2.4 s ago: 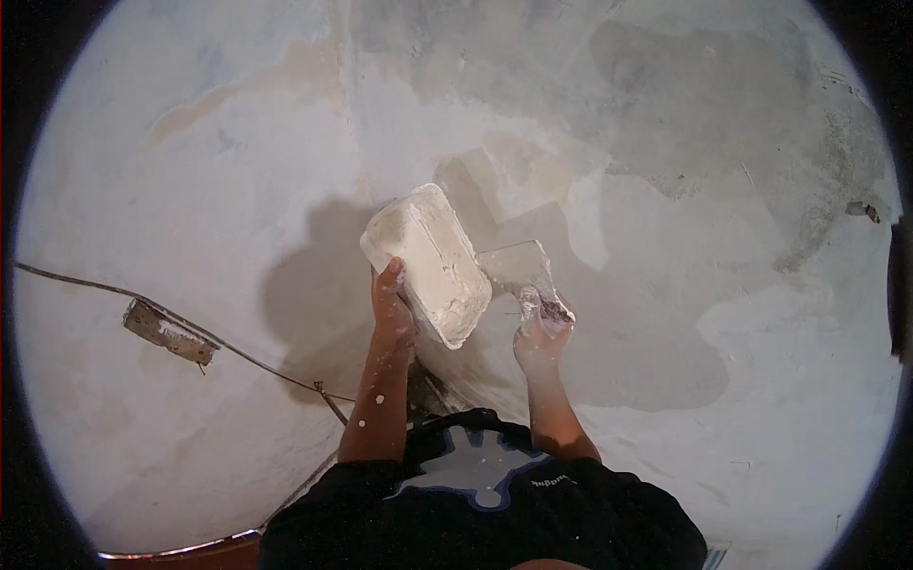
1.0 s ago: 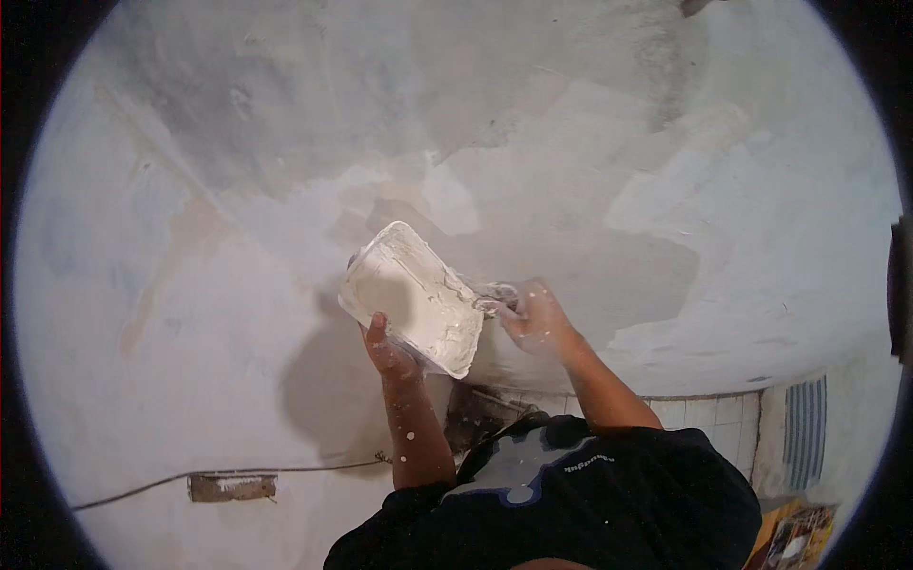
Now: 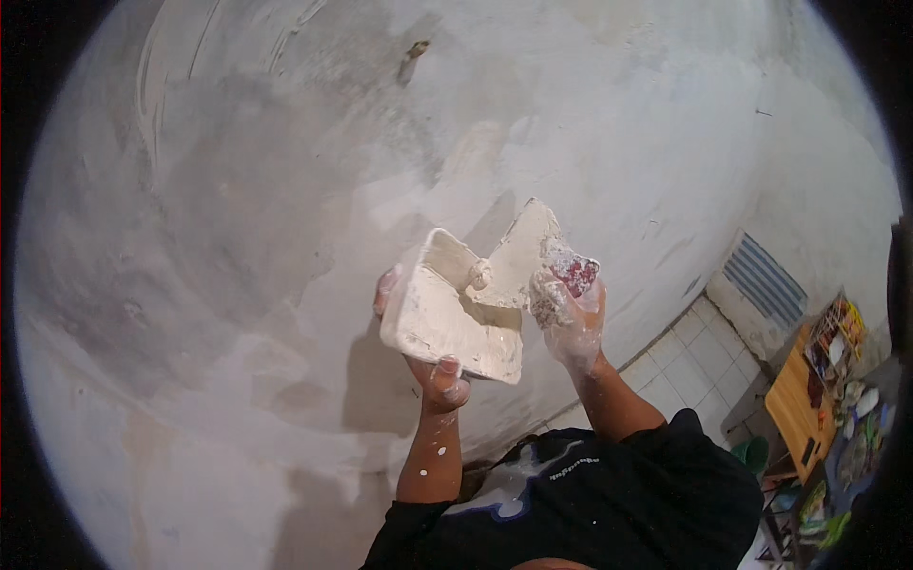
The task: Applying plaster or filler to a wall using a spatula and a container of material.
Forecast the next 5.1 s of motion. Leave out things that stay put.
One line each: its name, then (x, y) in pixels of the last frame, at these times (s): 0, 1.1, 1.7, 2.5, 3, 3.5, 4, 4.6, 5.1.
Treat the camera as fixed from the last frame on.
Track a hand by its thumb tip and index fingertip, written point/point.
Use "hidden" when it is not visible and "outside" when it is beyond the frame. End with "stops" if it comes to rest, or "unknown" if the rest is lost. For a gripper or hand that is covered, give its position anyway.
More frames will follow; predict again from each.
white rectangular plaster tub: (449, 311) (216, 364) (221, 359) (225, 353) (231, 347) (236, 341) stops
plaster-covered spatula: (528, 259) (265, 131) (242, 28) (333, 188) (339, 79) (364, 157) (260, 141) (236, 133) (237, 74)
left hand: (441, 359)/(397, 296) (219, 449)/(188, 365) unknown
right hand: (550, 279)/(542, 265) (297, 170)/(277, 134) (301, 41)/(289, 34) (406, 196)/(348, 181) (379, 98)/(352, 63) (416, 172)/(376, 120) (314, 150)/(281, 132) (302, 129)/(252, 129) (305, 101)/(269, 92)

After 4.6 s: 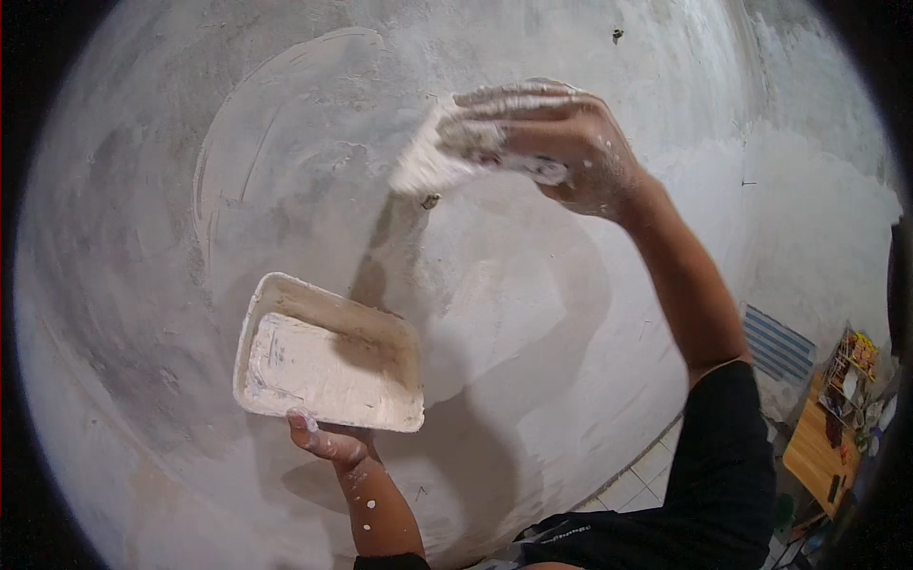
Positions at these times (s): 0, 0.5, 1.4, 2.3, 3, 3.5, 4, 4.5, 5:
plaster-covered spatula: (445, 148) (434, 113) (522, 178) (484, 98) (508, 256) (498, 235) (487, 128) (453, 150) (505, 241)
right hand: (492, 161)/(469, 147) (480, 149)/(457, 134) (545, 215)/(527, 199) (547, 104)/(504, 101) (560, 258)/(512, 229) (535, 220)/(490, 206) (521, 148)/(486, 134) (499, 149)/(487, 152) (551, 240)/(522, 228)

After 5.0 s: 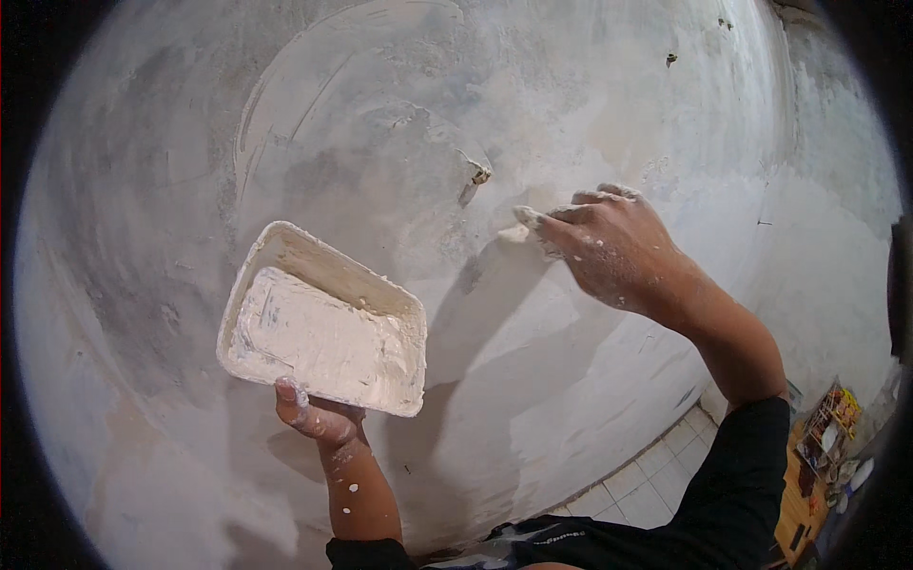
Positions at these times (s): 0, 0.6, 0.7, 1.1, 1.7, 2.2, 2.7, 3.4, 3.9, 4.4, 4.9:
white rectangular plaster tub: (322, 322) (322, 321) (321, 320) (319, 324) (337, 326) (321, 321) (307, 340) (210, 395) (227, 374) (229, 374) (237, 372)
plaster-covered spatula: (525, 235) (519, 227) (522, 223) (515, 224) (506, 229) (503, 223) (527, 88) (402, 321) (439, 290) (414, 233) (392, 207)
left hand: (265, 379)/(277, 323) (265, 375)/(275, 321) (265, 374)/(276, 320) (263, 377)/(273, 323) (269, 376)/(286, 317) (268, 369)/(282, 314) (249, 392)/(266, 335) (173, 467)/(161, 396) (174, 453)/(166, 372) (174, 459)/(165, 373) (176, 449)/(171, 372)
right hand: (572, 242)/(544, 225) (543, 226)/(526, 204) (536, 224)/(530, 203) (555, 216)/(519, 192) (520, 226)/(505, 194) (522, 246)/(525, 195) (554, 123)/(552, 110) (429, 342)/(419, 321) (458, 328)/(446, 296) (437, 274)/(423, 233) (408, 254)/(406, 216)

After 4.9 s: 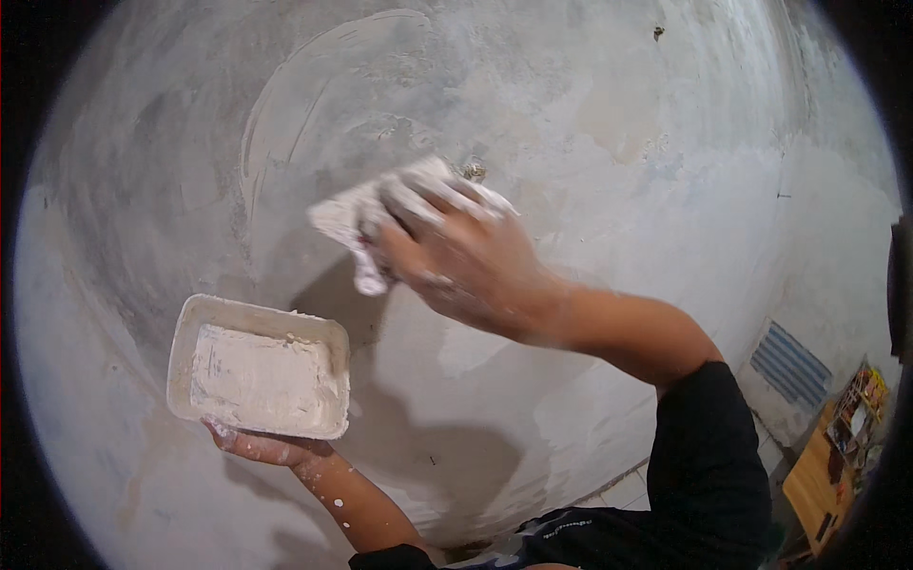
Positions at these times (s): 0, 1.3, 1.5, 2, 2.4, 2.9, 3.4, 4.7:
white rectangular plaster tub: (260, 368) (256, 381) (258, 386) (261, 380) (268, 388) (253, 390) (255, 402) (271, 387)
plaster-covered spatula: (377, 214) (447, 334) (444, 265) (463, 337) (534, 169) (443, 325) (474, 239) (368, 304)
left hand: (205, 435)/(201, 372) (223, 449)/(201, 397) (213, 446)/(204, 389) (204, 433)/(207, 382) (213, 437)/(220, 385) (200, 424)/(199, 379) (205, 435)/(203, 399) (220, 398)/(230, 389)
right hand: (395, 253)/(390, 220) (483, 357)/(456, 320) (478, 309)/(460, 277) (502, 359)/(474, 321) (542, 208)/(540, 185) (473, 349)/(462, 319) (497, 290)/(479, 244) (386, 324)/(377, 299)

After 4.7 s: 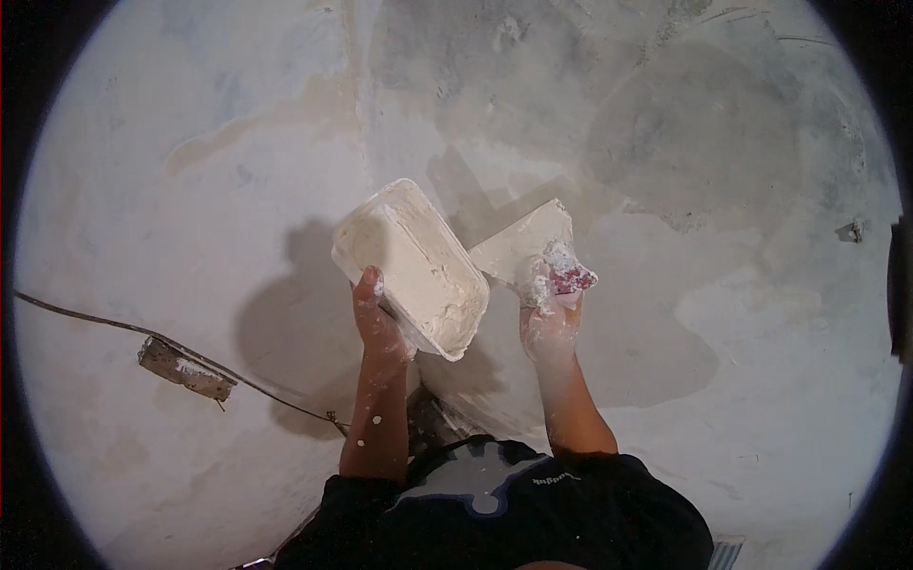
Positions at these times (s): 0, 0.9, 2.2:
white rectangular plaster tub: (411, 269) (470, 261) (499, 291)
plaster-covered spatula: (534, 252) (510, 272) (512, 267)
left hand: (364, 267)/(378, 240) (476, 255)/(441, 215) (519, 297)/(483, 231)
right hand: (532, 281)/(544, 253) (513, 296)/(528, 276) (511, 277)/(511, 275)

